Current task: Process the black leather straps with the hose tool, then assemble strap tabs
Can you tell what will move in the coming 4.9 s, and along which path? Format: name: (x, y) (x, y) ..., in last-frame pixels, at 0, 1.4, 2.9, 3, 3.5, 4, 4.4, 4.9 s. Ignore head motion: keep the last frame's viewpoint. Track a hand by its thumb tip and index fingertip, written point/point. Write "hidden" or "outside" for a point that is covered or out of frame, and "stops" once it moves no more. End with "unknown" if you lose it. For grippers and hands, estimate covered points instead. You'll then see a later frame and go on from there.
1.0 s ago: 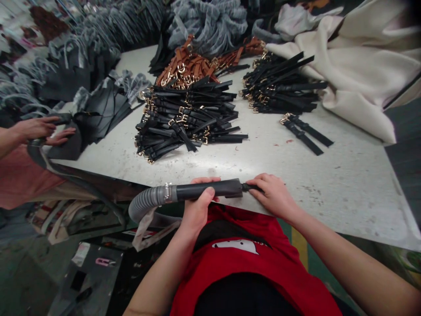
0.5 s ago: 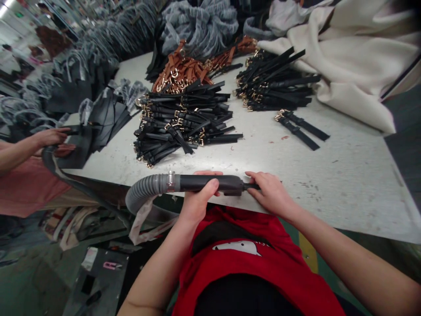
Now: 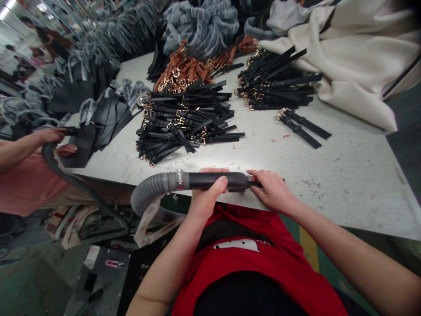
black nozzle tool with grey hose: (208, 181) (184, 192) (202, 178) (210, 177) (204, 178) (179, 188) (177, 205) (200, 199)
black leather strap with gold buckle: (257, 184) (249, 187) (254, 182) (257, 180) (253, 184) (246, 187) (244, 193) (250, 193)
left hand: (236, 176)/(233, 170) (201, 183)/(203, 178) (234, 173)/(230, 168) (235, 174)/(231, 169) (232, 172)/(229, 168) (197, 177)/(200, 173) (201, 198)/(200, 190) (231, 195)/(227, 187)
right hand: (266, 183)/(261, 171) (262, 183)/(258, 177) (270, 182)/(264, 177) (270, 183)/(265, 178) (270, 183)/(265, 178) (269, 184)/(263, 176) (263, 185)/(263, 184) (261, 188)/(260, 189)

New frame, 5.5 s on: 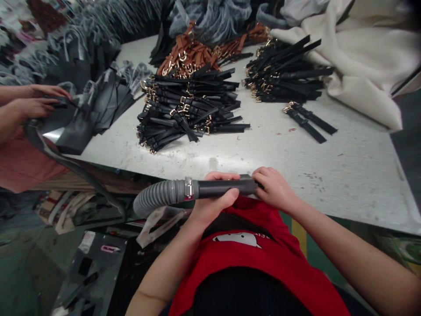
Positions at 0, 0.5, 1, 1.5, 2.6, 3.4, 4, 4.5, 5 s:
black nozzle tool with grey hose: (218, 188) (177, 182) (164, 182) (159, 181) (195, 172) (208, 161) (181, 186) (206, 181) (225, 170)
black leather strap with gold buckle: (258, 184) (254, 175) (294, 127) stops
black leather strap with gold buckle: hidden hidden (224, 134) (244, 164) (245, 168) (251, 164) (250, 178) (254, 175) (259, 170)
left hand: (242, 187)/(236, 178) (196, 170)/(199, 166) (180, 169)/(183, 167) (173, 172)/(178, 168) (216, 165)/(214, 161) (228, 153)/(226, 150) (205, 177)/(205, 172) (228, 172)/(224, 168) (250, 168)/(243, 162)
right hand: (264, 181)/(261, 178) (273, 172)/(270, 168) (250, 129)/(245, 122) (257, 160)/(256, 157) (255, 161)/(253, 162) (258, 160)/(254, 159) (259, 175)/(256, 171) (263, 172)/(258, 170) (269, 168)/(261, 161)

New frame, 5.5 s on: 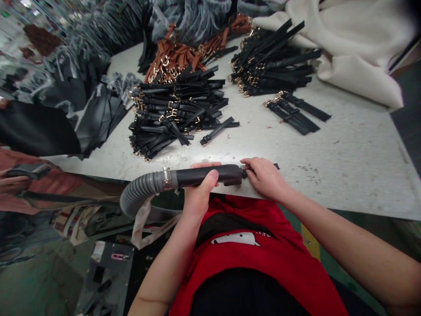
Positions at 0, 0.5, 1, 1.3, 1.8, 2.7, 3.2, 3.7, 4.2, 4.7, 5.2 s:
black nozzle tool with grey hose: (201, 176) (167, 192) (175, 197) (176, 197) (178, 196) (210, 179) (164, 198) (202, 184) (170, 189) (152, 204) (155, 205)
black leather strap with gold buckle: (252, 170) (247, 174) (243, 175) (244, 175) (243, 175) (254, 172) (249, 178) (254, 180) (263, 163) (275, 138) (275, 138)
black leather strap with gold buckle: (216, 132) (216, 132) (216, 132) (216, 132) (216, 132) (216, 132) (216, 132) (216, 132) (216, 132) (216, 144) (237, 173)
left hand: (232, 168)/(229, 163) (185, 180)/(188, 175) (197, 187)/(197, 181) (196, 186)/(198, 181) (199, 186)/(200, 180) (233, 173)/(227, 165) (179, 188)/(184, 180) (225, 175)/(223, 170) (189, 174)/(192, 170) (164, 187)/(170, 183) (164, 188)/(170, 184)
right hand: (262, 167)/(254, 160) (259, 170)/(255, 166) (255, 173)/(252, 167) (252, 172)/(250, 168) (251, 171)/(249, 166) (260, 165)/(258, 165) (264, 176)/(264, 172) (269, 176)/(263, 171) (286, 154)/(281, 147) (222, 140)/(217, 136) (238, 167)/(236, 162)

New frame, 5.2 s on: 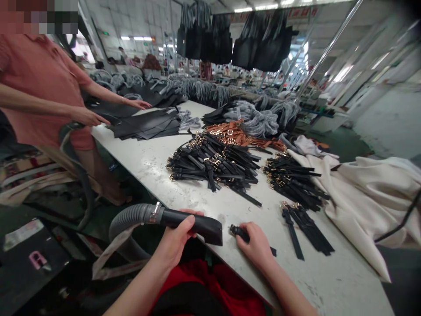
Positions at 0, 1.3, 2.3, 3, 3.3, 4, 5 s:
black nozzle tool with grey hose: (185, 222) (200, 215) (207, 212) (200, 207) (231, 213) (201, 210) (234, 224)
black leather strap with gold buckle: (249, 238) (246, 232) (246, 230) (249, 229) (256, 229) (252, 231) (262, 243)
left hand: (206, 213)/(206, 211) (219, 211)/(218, 207) (229, 210)/(225, 205) (227, 209)/(222, 203) (256, 221)/(252, 213) (218, 210)/(217, 204) (260, 235)/(253, 224)
right hand: (254, 232)/(253, 227) (252, 230)/(248, 220) (252, 230)/(250, 223) (260, 227)/(255, 222) (264, 227)/(260, 217) (262, 233)/(261, 230) (271, 246)/(268, 236)

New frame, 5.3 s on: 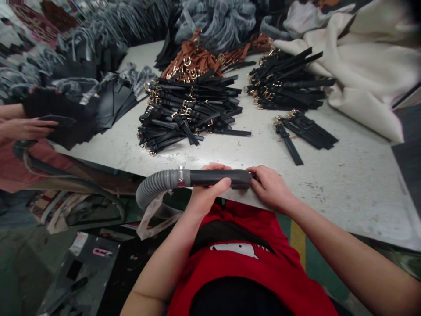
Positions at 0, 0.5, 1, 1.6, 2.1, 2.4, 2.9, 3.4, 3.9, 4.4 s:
black nozzle tool with grey hose: (213, 178) (161, 189) (150, 197) (178, 183) (192, 176) (165, 188) (160, 193) (195, 186) (182, 186) (199, 187)
black leather strap with gold buckle: (257, 177) (281, 150) (285, 145) stops
black leather strap with gold buckle: hidden hidden (223, 147) (236, 175) (238, 172) (234, 173) (233, 176) (243, 180) (240, 179) (245, 180)
left hand: (238, 176)/(231, 164) (178, 177)/(180, 170) (166, 184)/(169, 178) (210, 173)/(205, 166) (214, 171)/(210, 163) (190, 178)/(186, 172) (178, 183)/(178, 177) (216, 181)/(212, 174) (216, 176)/(211, 171) (220, 181)/(214, 172)
right hand: (264, 176)/(260, 167) (291, 146)/(292, 137) (237, 141)/(236, 138) (243, 171)/(240, 168) (245, 169)/(242, 167) (245, 170)/(242, 167) (246, 172)/(245, 170) (252, 177)/(248, 172) stops

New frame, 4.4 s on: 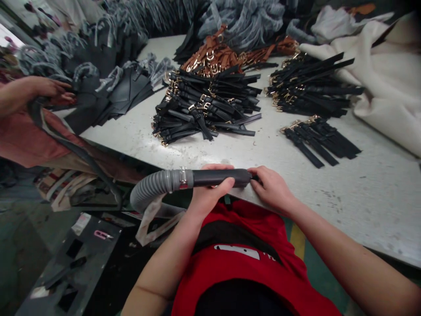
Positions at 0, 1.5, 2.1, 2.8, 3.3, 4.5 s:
black nozzle tool with grey hose: (214, 177) (199, 172) (179, 192) (184, 195) (194, 194) (206, 190)
black leather strap with gold buckle: (257, 178) (252, 178) (253, 188) (252, 189) (253, 187) (254, 184)
left hand: (237, 174)/(231, 165) (233, 166)/(229, 160) (210, 183)/(204, 175) (212, 189)/(208, 181) (219, 188)/(214, 180) (236, 189)/(226, 179)
right hand: (265, 177)/(259, 169) (263, 178)/(258, 171) (258, 187)/(259, 183) (258, 186)/(259, 184) (264, 183)/(259, 182) (267, 181)/(259, 173)

